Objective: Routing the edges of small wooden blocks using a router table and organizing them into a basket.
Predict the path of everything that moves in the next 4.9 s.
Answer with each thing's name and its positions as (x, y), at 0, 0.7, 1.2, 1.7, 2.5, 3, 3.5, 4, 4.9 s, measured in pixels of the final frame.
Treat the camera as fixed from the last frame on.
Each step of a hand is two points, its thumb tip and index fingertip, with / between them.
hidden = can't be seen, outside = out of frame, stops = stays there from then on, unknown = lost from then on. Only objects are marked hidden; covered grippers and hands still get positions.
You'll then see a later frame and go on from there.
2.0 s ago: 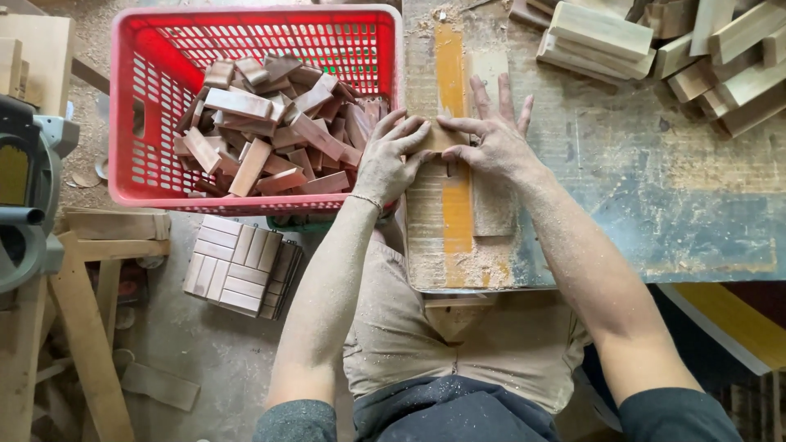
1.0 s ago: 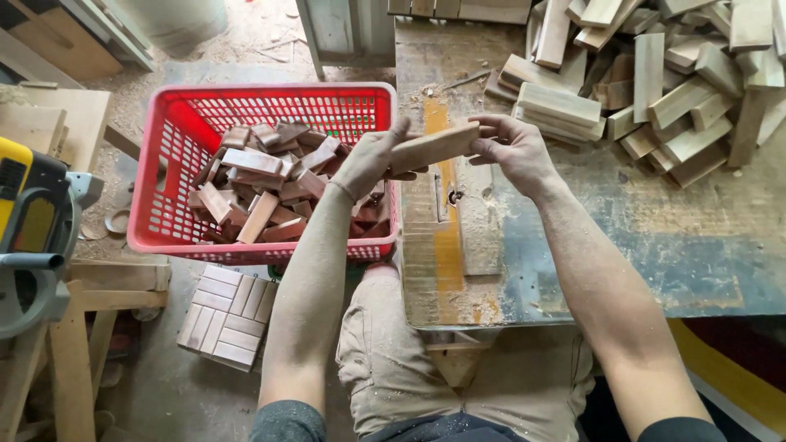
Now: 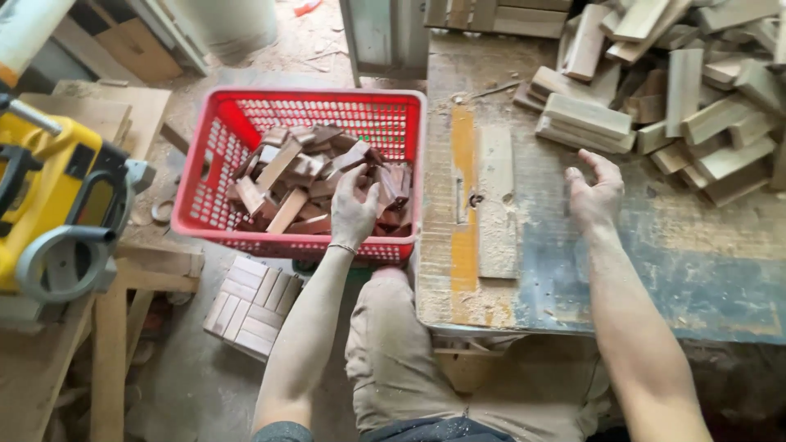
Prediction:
small wooden block: (588, 117) (586, 120) (564, 176) (432, 256) (449, 209) (453, 184) (452, 144) (461, 135) (433, 256)
left hand: (377, 186)/(365, 164) (565, 151)/(553, 106) (534, 181)/(532, 160) (404, 248)/(394, 233) (442, 219)/(441, 197) (446, 196)/(444, 174) (450, 155)/(448, 134) (449, 133)/(449, 135) (437, 256)/(392, 224)
right hand: (568, 171)/(582, 150) (595, 158)/(637, 128) (589, 201)/(619, 188) (463, 270)/(465, 243) (447, 222)/(456, 195) (452, 196)/(455, 169) (450, 153)/(454, 127) (457, 141)/(472, 97) (455, 271)/(459, 241)

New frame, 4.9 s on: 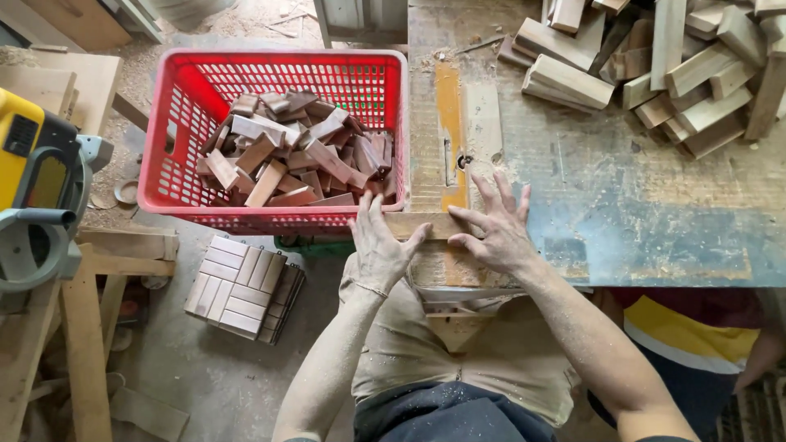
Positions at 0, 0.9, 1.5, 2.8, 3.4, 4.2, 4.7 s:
small wooden block: (424, 226) (444, 169) (442, 121) (349, 194) (259, 144) (231, 161) (231, 161)
small wooden block: (571, 81) (571, 81) (571, 81) (571, 81) (571, 81) (576, 85) (535, 124)
left hand: (428, 225)/(380, 195) (436, 179)/(436, 155) (436, 126)/(435, 104) (316, 213)/(321, 198) (242, 149)/(236, 141) (559, 113)/(538, 64) (493, 163)/(482, 116)
right hand: (447, 240)/(449, 209) (445, 172)/(446, 145) (444, 121)/(442, 94) (334, 182)/(325, 173) (424, 144)/(421, 127) (574, 131)/(612, 102) (547, 168)/(580, 131)

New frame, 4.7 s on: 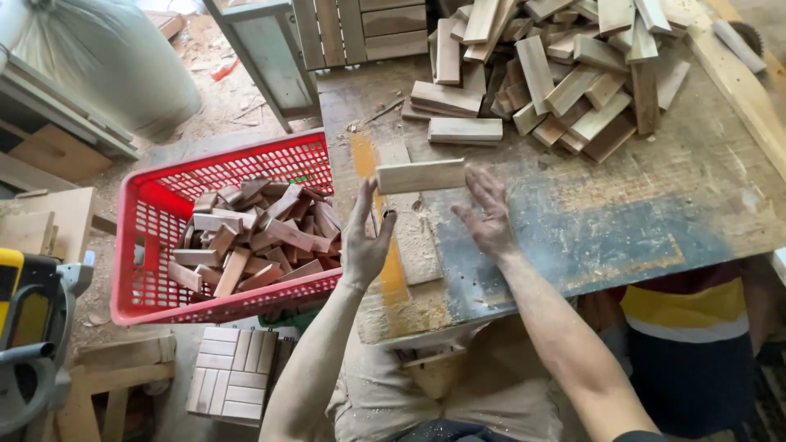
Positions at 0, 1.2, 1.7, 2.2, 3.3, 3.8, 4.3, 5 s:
small wooden block: (421, 176) (382, 277) (375, 232) (376, 224) (379, 215) (372, 192) (365, 170) (221, 233)
left hand: (396, 216)/(370, 181) (373, 292)/(369, 269) (369, 245)/(365, 224) (363, 236)/(363, 215) (362, 227)/(361, 206) (360, 204)/(357, 183) (349, 187)/(330, 157) (184, 275)/(222, 283)
right hand: (450, 208)/(465, 171) (375, 297)/(380, 263) (365, 246)/(367, 217) (367, 236)/(366, 209) (364, 226)/(366, 202) (353, 204)/(356, 179) (356, 181)/(357, 158) (319, 224)/(307, 202)

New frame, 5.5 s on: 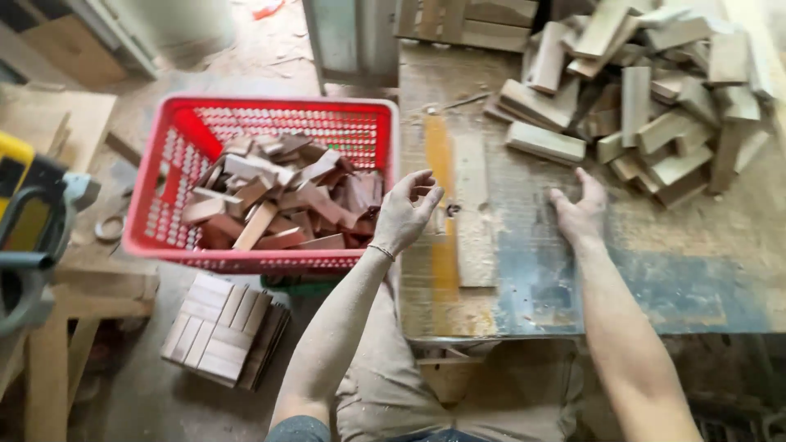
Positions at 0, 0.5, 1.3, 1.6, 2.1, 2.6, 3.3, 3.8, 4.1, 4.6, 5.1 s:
small wooden block: (545, 142) (551, 144) (426, 280) (420, 285) (433, 263) (431, 226) (432, 211) (430, 202) (430, 194) (427, 155) (427, 152)
left hand: (441, 192)/(431, 172) (536, 183)/(515, 134) (392, 270)/(376, 265) (388, 269)/(374, 270) (423, 277)/(425, 251) (425, 241)/(424, 216) (426, 228)/(424, 204) (424, 217)/(423, 193) (423, 207)/(424, 185) (422, 170)/(424, 148) (423, 170)/(423, 140)
right hand: (554, 194)/(579, 168) (549, 187)/(588, 152) (458, 278)/(463, 255) (442, 299)/(450, 259) (433, 279)/(440, 247) (432, 241)/(437, 212) (432, 225)/(434, 197) (433, 216)/(434, 191) (433, 205)/(435, 181) (427, 165)/(431, 142) (433, 167)/(447, 122)

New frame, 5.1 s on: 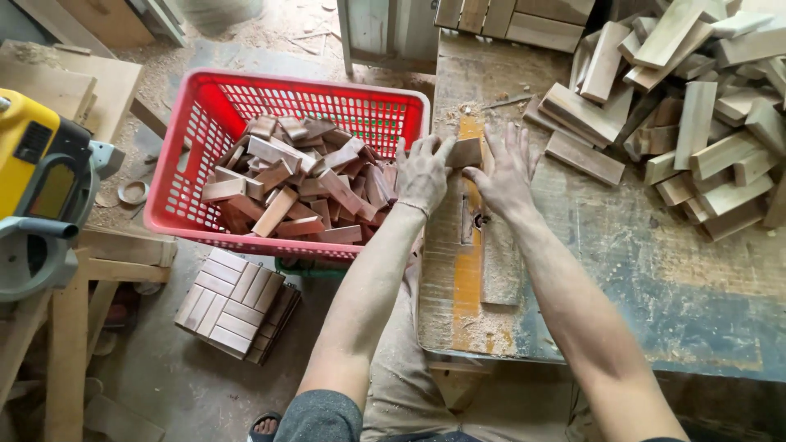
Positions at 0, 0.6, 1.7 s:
small wooden block: (457, 153) (442, 285) (453, 223)
left hand: (450, 172)/(453, 139) (444, 278)/(421, 256) (446, 237)/(446, 211)
right hand: (463, 173)/(483, 125) (442, 314)/(457, 271) (455, 240)/(458, 208)

